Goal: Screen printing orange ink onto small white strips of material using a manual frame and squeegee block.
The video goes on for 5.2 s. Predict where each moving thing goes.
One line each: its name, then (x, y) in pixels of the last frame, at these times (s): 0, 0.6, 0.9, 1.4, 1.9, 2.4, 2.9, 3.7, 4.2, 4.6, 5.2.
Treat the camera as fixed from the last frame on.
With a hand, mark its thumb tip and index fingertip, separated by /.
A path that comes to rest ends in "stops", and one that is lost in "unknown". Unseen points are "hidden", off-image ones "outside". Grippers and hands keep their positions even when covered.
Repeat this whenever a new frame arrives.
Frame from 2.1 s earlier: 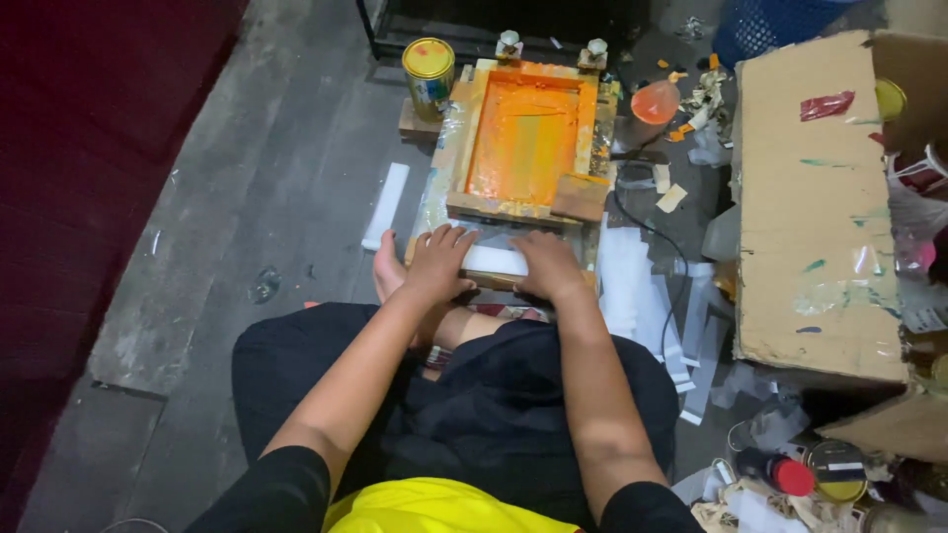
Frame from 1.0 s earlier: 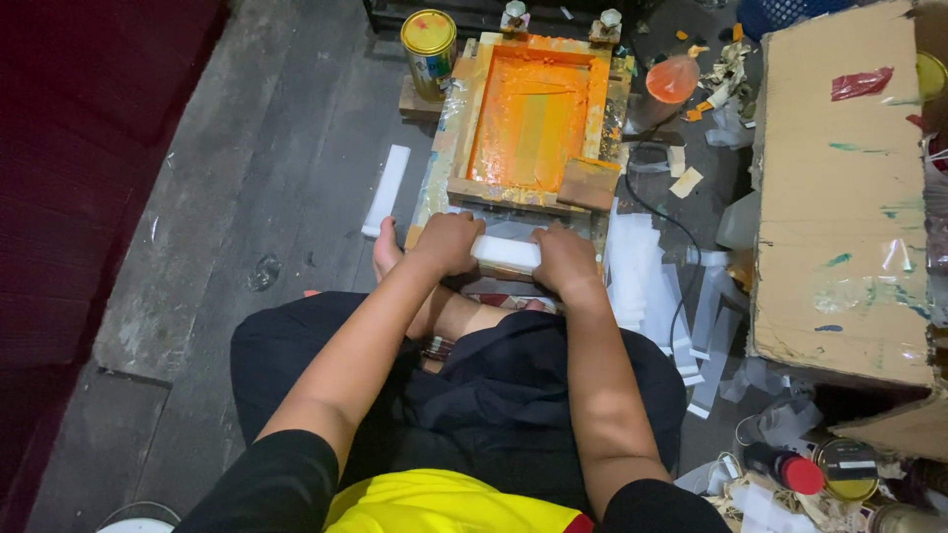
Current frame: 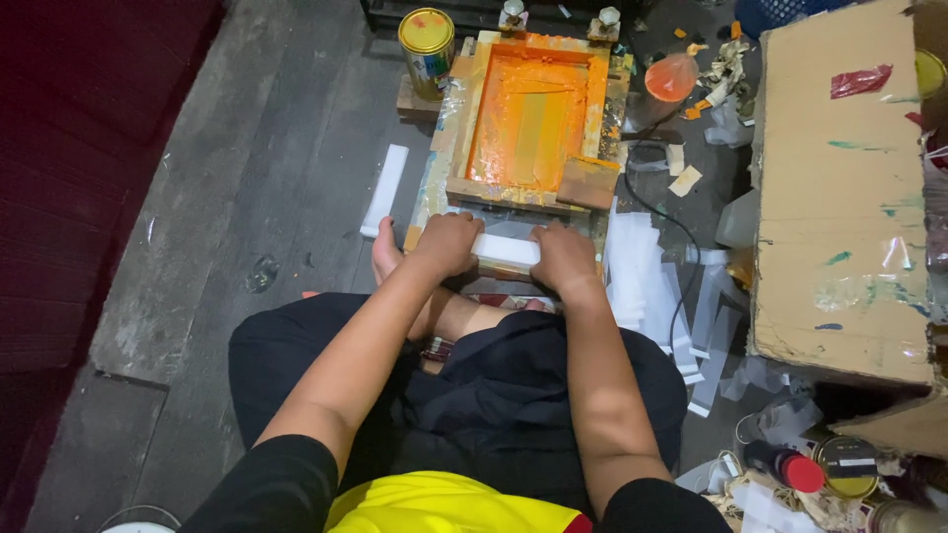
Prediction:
translucent white strip: hidden hidden hidden hidden hidden hidden hidden (500, 214) (490, 224) (486, 217) (530, 233)
left hand: (472, 258)/(472, 229) (468, 253)/(474, 228) (469, 254)/(474, 226) (471, 257)/(474, 226) (473, 262)/(475, 231) (471, 262)/(475, 233) (469, 261)/(469, 232) (489, 263)/(466, 270) (432, 207)/(441, 176) (412, 204)/(428, 166) (442, 223)/(447, 185)
right hand: (539, 260)/(536, 245) (537, 260)/(535, 245) (537, 259)/(536, 246) (536, 257)/(536, 245) (539, 263)/(535, 237) (539, 265)/(536, 239) (538, 261)/(535, 233) (537, 238)/(539, 205) (524, 244)/(530, 212) (525, 243)/(538, 199) (505, 235)/(492, 174)

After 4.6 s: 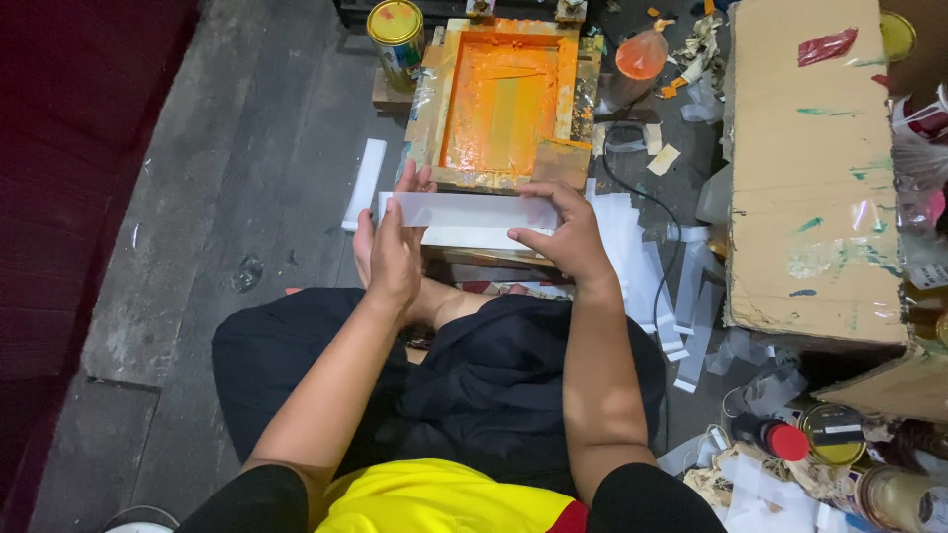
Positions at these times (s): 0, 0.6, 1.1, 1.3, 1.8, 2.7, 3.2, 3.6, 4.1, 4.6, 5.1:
translucent white strip: (467, 210) (510, 224) (518, 237) (503, 235) (450, 218) (456, 196) (454, 190) (452, 189) (465, 185) (478, 197) (521, 210)
left hand: (390, 200)/(405, 162) (422, 218)/(427, 180) (443, 238)/(440, 194) (400, 234)/(384, 192) (369, 215)/(365, 172) (386, 200)/(377, 197) (385, 204)/(380, 204) (379, 209)/(376, 211) (390, 217)/(390, 190) (407, 207)/(388, 209) (461, 234)/(439, 222)
right hand: (507, 235)/(518, 190) (484, 227)/(470, 167) (474, 227)/(455, 177) (487, 219)/(470, 169) (521, 207)/(506, 157) (512, 194)/(522, 187) (518, 193)/(524, 187) (521, 193)/(523, 192) (538, 187)/(537, 180) (531, 190)/(546, 154) (483, 221)/(470, 205)

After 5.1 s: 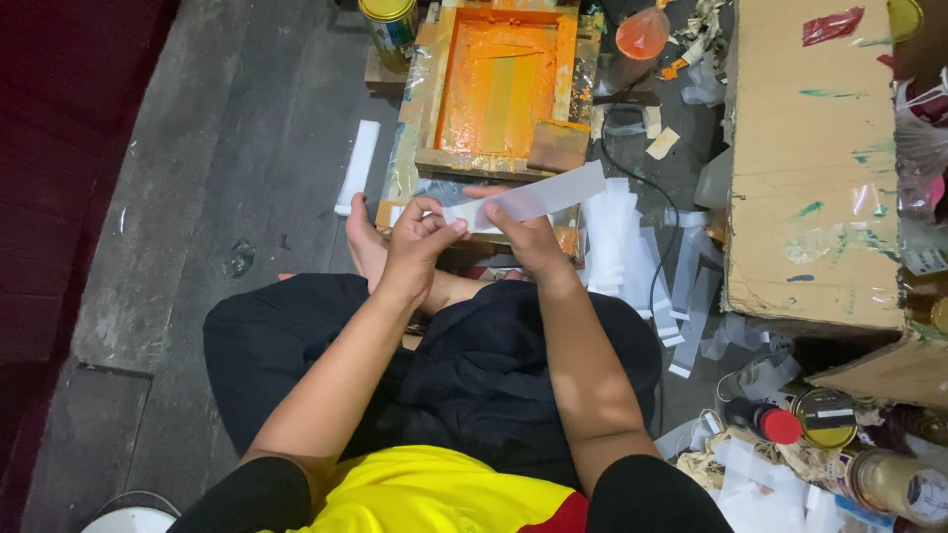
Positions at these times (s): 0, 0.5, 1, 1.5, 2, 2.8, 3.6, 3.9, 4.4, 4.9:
translucent white strip: (524, 200) (512, 201) (448, 189) (441, 188) (435, 211) (460, 202) (439, 262) (447, 254) (465, 240) (485, 169)
orange-inked wooden screen frame: (498, 87) (498, 87) (498, 87) (498, 87) (498, 87) (498, 87) (498, 87) (498, 87) (498, 87) (495, 56)
wooden squeegee block: (558, 145) (558, 145) (558, 145) (558, 145) (558, 145) (558, 145) (558, 145) (558, 145) (558, 145) (576, 85)
left hand: (464, 224)/(441, 211) (437, 210)/(415, 201) (382, 186)/(360, 181) (376, 184)/(367, 163) (497, 212)/(494, 197) (399, 215)/(406, 212) (424, 311)/(429, 286) (429, 307)/(432, 288) (458, 279)/(459, 265) (483, 200)/(476, 183)
right hand: (487, 210)/(473, 194) (508, 192)/(489, 183) (526, 179)/(509, 169) (520, 180)/(518, 169) (494, 205)/(498, 194) (527, 186)/(529, 178) (516, 184)/(534, 136) (525, 195)/(526, 127) (517, 185)/(513, 122) (518, 118)/(542, 95)

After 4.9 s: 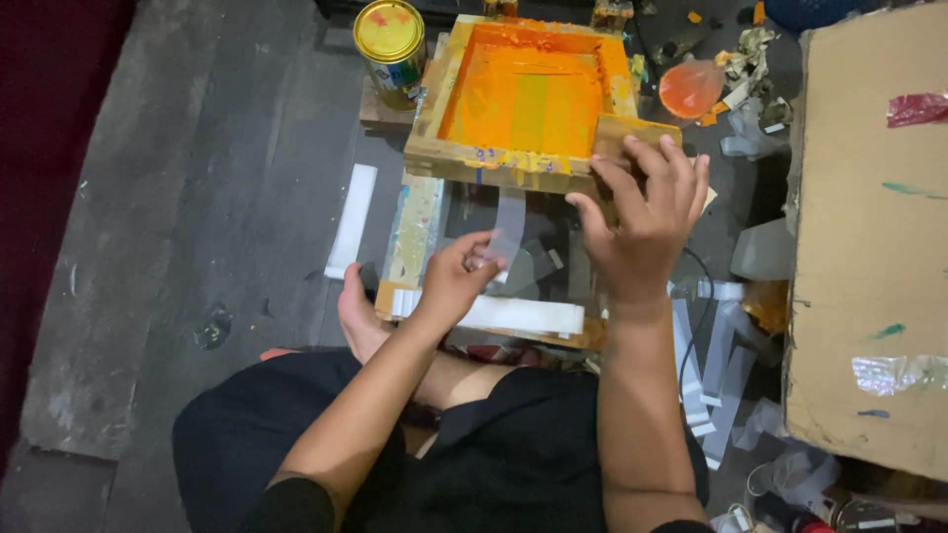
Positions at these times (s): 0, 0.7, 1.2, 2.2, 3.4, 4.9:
orange-inked wooden screen frame: (526, 99) (529, 89) (526, 97) (541, 153) (532, 152) (532, 152)
wooden squeegee block: (635, 145) (642, 134) (633, 145) (601, 231) (608, 223) (551, 168)
left hand: (507, 265)/(498, 240) (531, 286)/(516, 244) (533, 290)/(519, 247) (457, 231)/(440, 191) stops
right hand: (558, 189)/(592, 163) (566, 178)/(601, 151) (565, 187)/(595, 147) (560, 270)/(568, 181) (597, 242)/(587, 214) (549, 185)/(539, 149)

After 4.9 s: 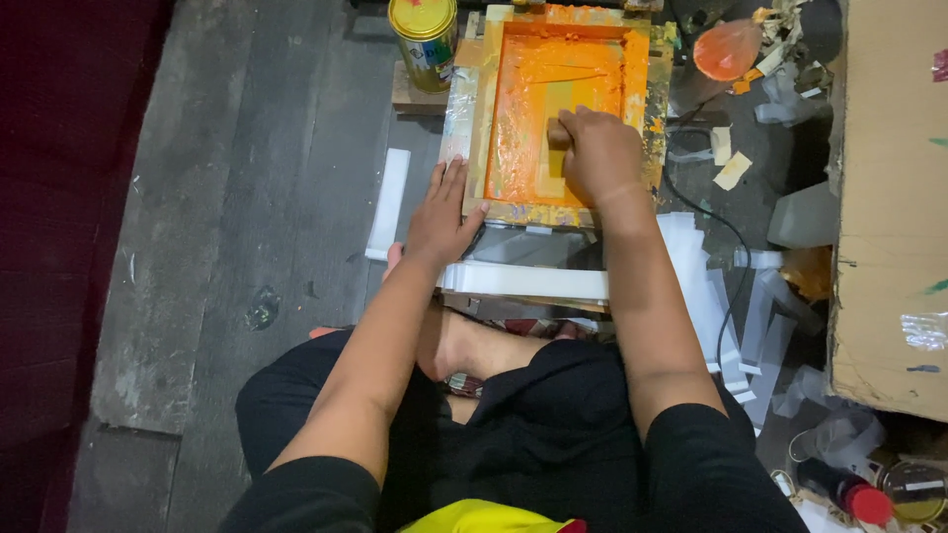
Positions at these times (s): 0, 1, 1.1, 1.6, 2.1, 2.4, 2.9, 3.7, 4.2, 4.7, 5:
wooden squeegee block: (576, 133) (564, 126) (561, 139) (553, 195) (564, 134) (559, 157) (552, 183) (560, 165) (556, 181) (561, 155) (560, 167)
right hand: (575, 151)/(564, 115) (571, 140)/(557, 109) (572, 149)/(555, 123) (562, 210)/(543, 194) (568, 146)/(552, 123) (563, 174)/(549, 137) (563, 188)/(565, 194) (560, 181)/(549, 148) (561, 190)/(560, 197) (570, 166)/(559, 152) (557, 183)/(550, 148)

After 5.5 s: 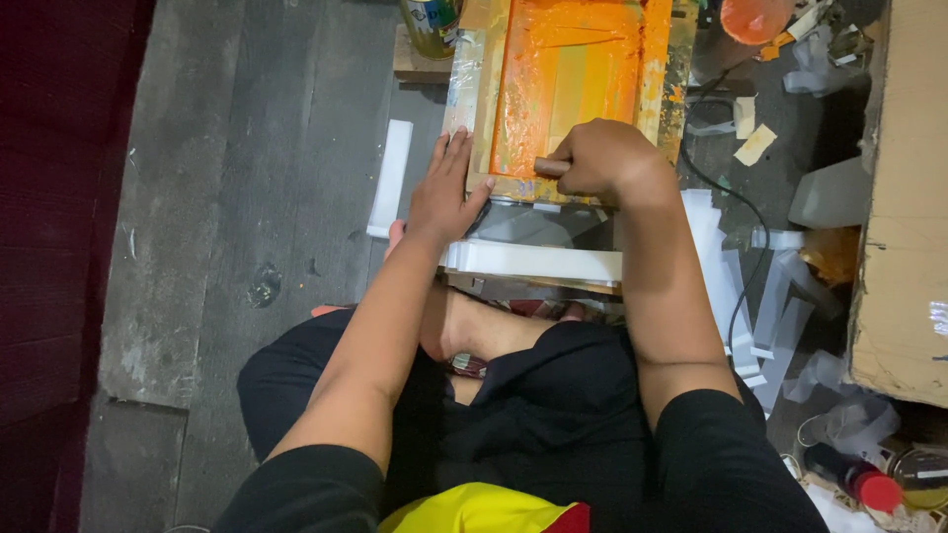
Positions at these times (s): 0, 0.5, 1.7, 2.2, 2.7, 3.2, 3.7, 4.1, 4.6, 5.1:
wooden squeegee block: (566, 169) (563, 127) (568, 108) (573, 126) (566, 159) (576, 119) (565, 151) (567, 140) (570, 121) (563, 158)
right hand: (570, 187)/(559, 173) (576, 139)/(561, 124) (582, 133)/(567, 124) (578, 143)/(556, 108) (578, 182)/(554, 163) (576, 132)/(556, 99) (572, 175)/(570, 162) (563, 156)/(566, 156) (572, 136)/(559, 90) (571, 159)/(570, 169)

